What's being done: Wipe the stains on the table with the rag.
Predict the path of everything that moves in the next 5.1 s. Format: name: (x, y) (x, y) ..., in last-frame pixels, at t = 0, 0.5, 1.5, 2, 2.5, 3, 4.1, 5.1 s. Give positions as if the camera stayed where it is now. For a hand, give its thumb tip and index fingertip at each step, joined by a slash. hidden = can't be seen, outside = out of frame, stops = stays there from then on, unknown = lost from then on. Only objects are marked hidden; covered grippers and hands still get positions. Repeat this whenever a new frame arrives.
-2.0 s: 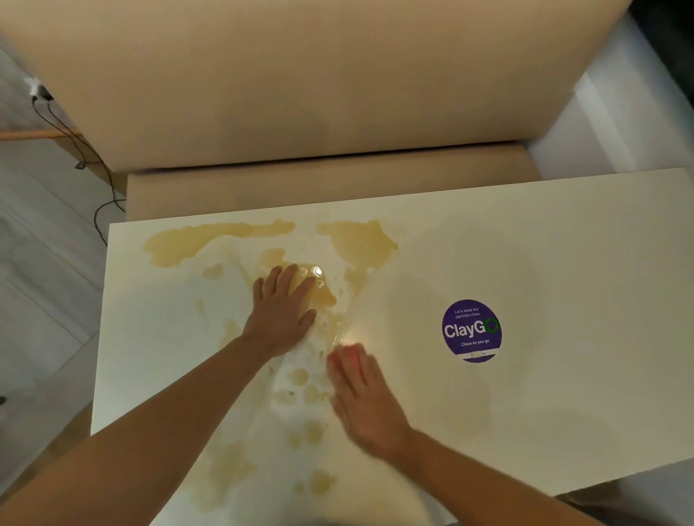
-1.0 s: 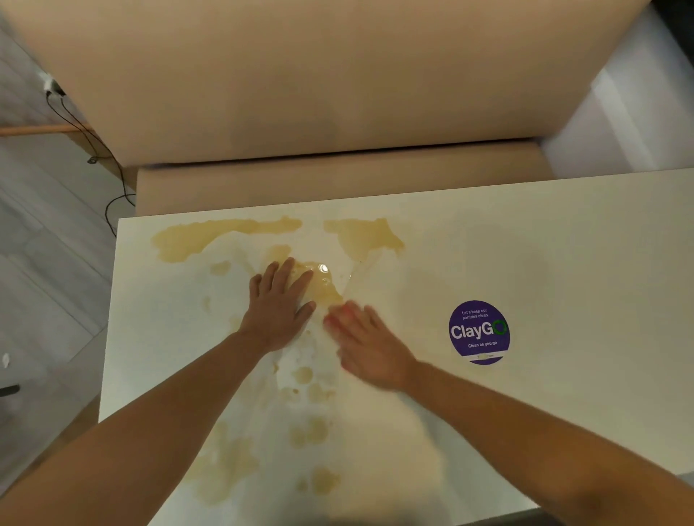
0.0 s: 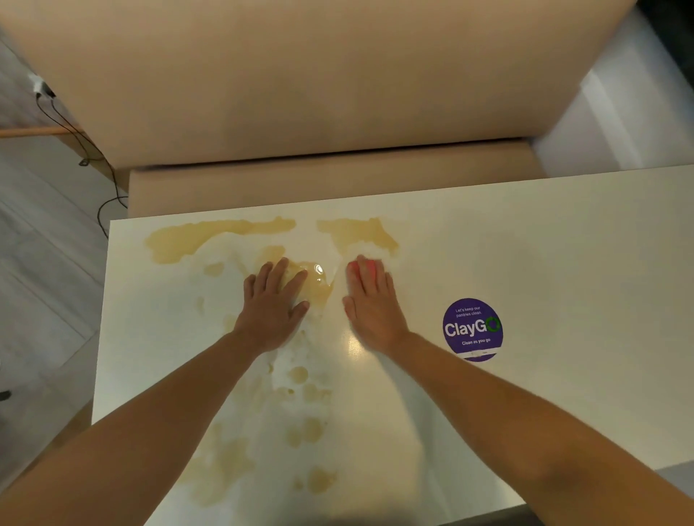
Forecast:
red rag: (367, 279) (370, 267) (377, 287) (423, 246) (368, 319) (393, 264) (375, 403) (345, 487)
left hand: (304, 301)/(300, 273) (304, 300)/(300, 271) (304, 300)/(300, 272) (304, 300)/(301, 271) (304, 301)/(300, 273) (304, 301)/(300, 273) (300, 385)/(293, 350) (270, 447)/(279, 395)
right hand: (350, 299)/(355, 269) (358, 287)/(356, 260) (361, 308)/(368, 278) (408, 254)/(414, 233) (362, 347)/(354, 315) (379, 284)/(382, 256) (358, 429)/(362, 388) (317, 508)/(339, 466)

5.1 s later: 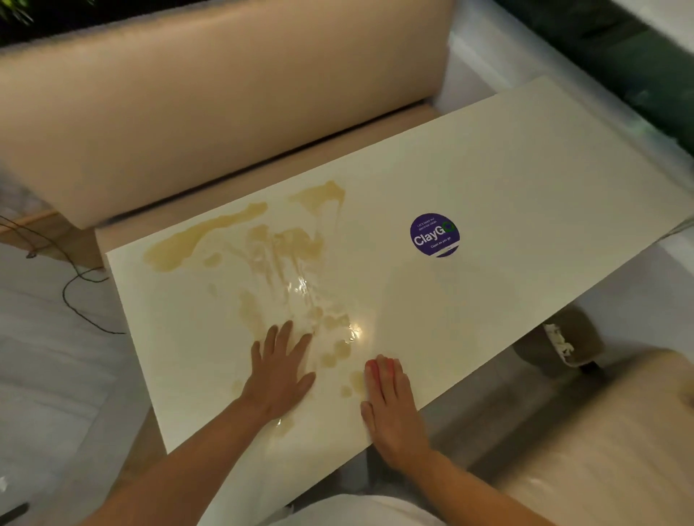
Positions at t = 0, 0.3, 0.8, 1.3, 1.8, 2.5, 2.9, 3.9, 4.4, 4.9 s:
red rag: (383, 379) (427, 330) (366, 391) (386, 351) (414, 305) (390, 309) (359, 352) (375, 308) (347, 343) (339, 367)
left hand: (313, 372)/(305, 334) (312, 371)/(305, 331) (311, 372)/(305, 333) (310, 373)/(305, 334) (307, 369)/(304, 331) (299, 354)/(293, 318) (296, 357)/(295, 317) (296, 355)/(292, 318) (296, 355)/(293, 318) (290, 353)/(289, 316)
right hand: (367, 401)/(372, 367) (410, 336)/(420, 314) (349, 415)/(352, 377) (366, 366)/(380, 336) (398, 316)/(408, 296) (373, 324)/(380, 300) (343, 375)/(345, 344) (357, 321)/(368, 298) (333, 363)/(334, 330) (323, 401)/(327, 361)

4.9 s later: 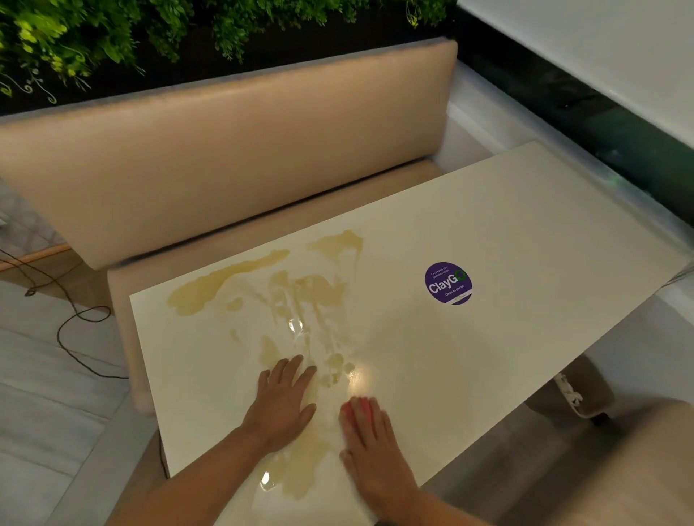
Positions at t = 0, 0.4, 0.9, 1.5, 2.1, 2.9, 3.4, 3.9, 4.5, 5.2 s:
red rag: (361, 419) (372, 337) (411, 364) (411, 376) (390, 406) (430, 411) (357, 442) (427, 348) (415, 414) (373, 436)
left hand: (314, 403)/(311, 364) (307, 400)/(300, 359) (305, 396)/(300, 360) (305, 397)/(300, 362) (305, 397)/(299, 364) (305, 398)/(301, 359) (305, 397)/(301, 359) (307, 398)/(301, 360) (307, 396)/(300, 359) (247, 409)/(249, 374)
right hand: (346, 456)/(348, 412) (358, 354)/(363, 325) (398, 383)/(394, 351) (404, 398)/(396, 366) (387, 438)/(375, 403) (420, 436)/(413, 400) (345, 476)/(343, 432) (409, 361)/(416, 339) (407, 445)/(399, 406) (359, 465)/(360, 424)

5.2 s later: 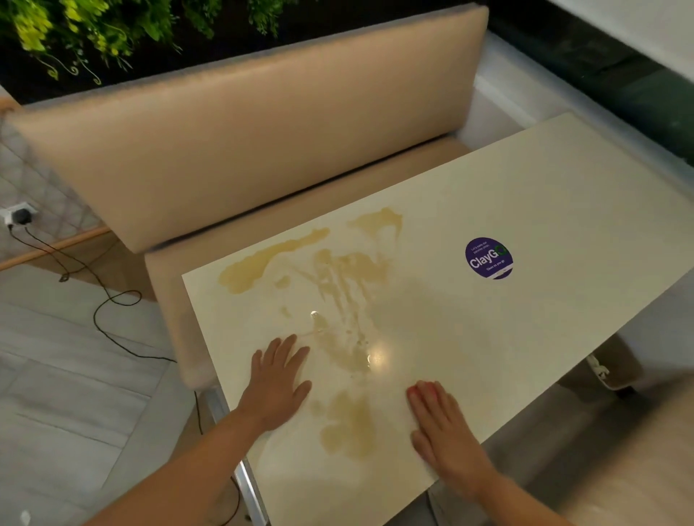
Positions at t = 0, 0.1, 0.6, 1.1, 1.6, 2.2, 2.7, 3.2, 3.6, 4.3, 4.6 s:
red rag: (427, 402) (456, 381) (379, 387) (444, 355) (420, 398) (408, 417) (359, 420) (414, 360) (363, 401) (333, 419) (337, 396)
left hand: (307, 378)/(302, 347) (308, 379)/(303, 345) (308, 380)/(305, 345) (307, 379)/(305, 344) (307, 398)/(306, 362) (305, 399)/(304, 364) (304, 401)/(301, 363) (293, 406)/(289, 369) (292, 405)/(289, 366) (281, 413)/(278, 380) (278, 415)/(277, 379)
right hand: (416, 429)/(414, 392) (439, 399)/(443, 364) (365, 412)/(368, 375) (420, 363)/(435, 347) (407, 421)/(406, 383) (398, 444)/(394, 404) (339, 446)/(347, 404) (394, 372)/(407, 347) (353, 424)/(349, 387) (326, 446)/(317, 408) (325, 421)/(325, 383)

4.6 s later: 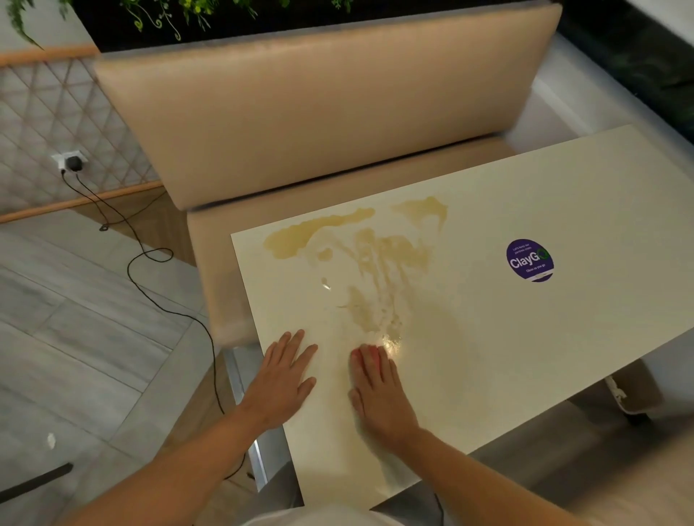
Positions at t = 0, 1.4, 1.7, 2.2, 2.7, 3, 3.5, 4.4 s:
red rag: (369, 367) (345, 352) (348, 347) (320, 290) (344, 332) (341, 304) (342, 291) (358, 316)
left hand: (312, 375)/(312, 344) (320, 363)/(312, 333) (372, 357)/(355, 328) (332, 292)/(316, 270) (355, 336)/(349, 311) (353, 305)/(339, 286) (354, 294)/(345, 273) (372, 320)/(364, 297)
right hand: (355, 388)/(357, 353) (366, 347)/(373, 320) (413, 356)/(426, 333) stops

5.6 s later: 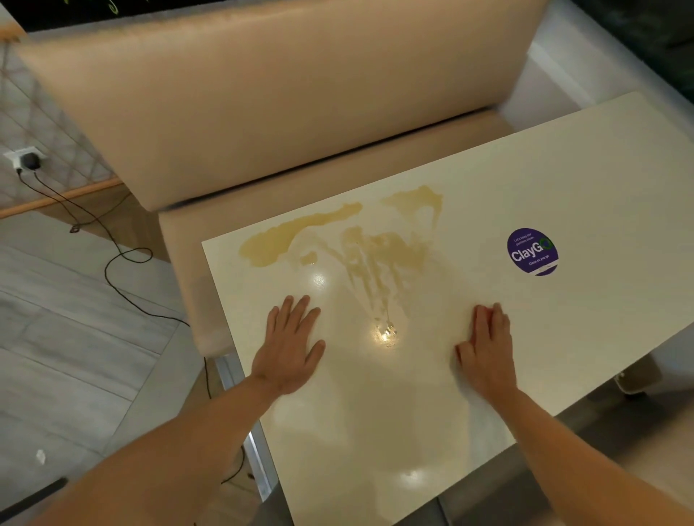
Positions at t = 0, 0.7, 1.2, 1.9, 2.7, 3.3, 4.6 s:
red rag: (487, 330) (459, 328) (406, 365) (425, 361) (454, 305) (430, 323) (419, 367)
left hand: (319, 340)/(314, 309) (316, 337)/(314, 310) (317, 338)/(314, 310) (320, 335)/(314, 308) (321, 307)/(312, 284) (321, 308)/(312, 283) (343, 305)/(319, 284)
right hand: (464, 343)/(481, 315) (445, 335)/(449, 314) (400, 388)/(389, 358) (420, 383)/(409, 352) (440, 319)/(440, 295) (422, 344)/(415, 316) (419, 397)/(404, 364)

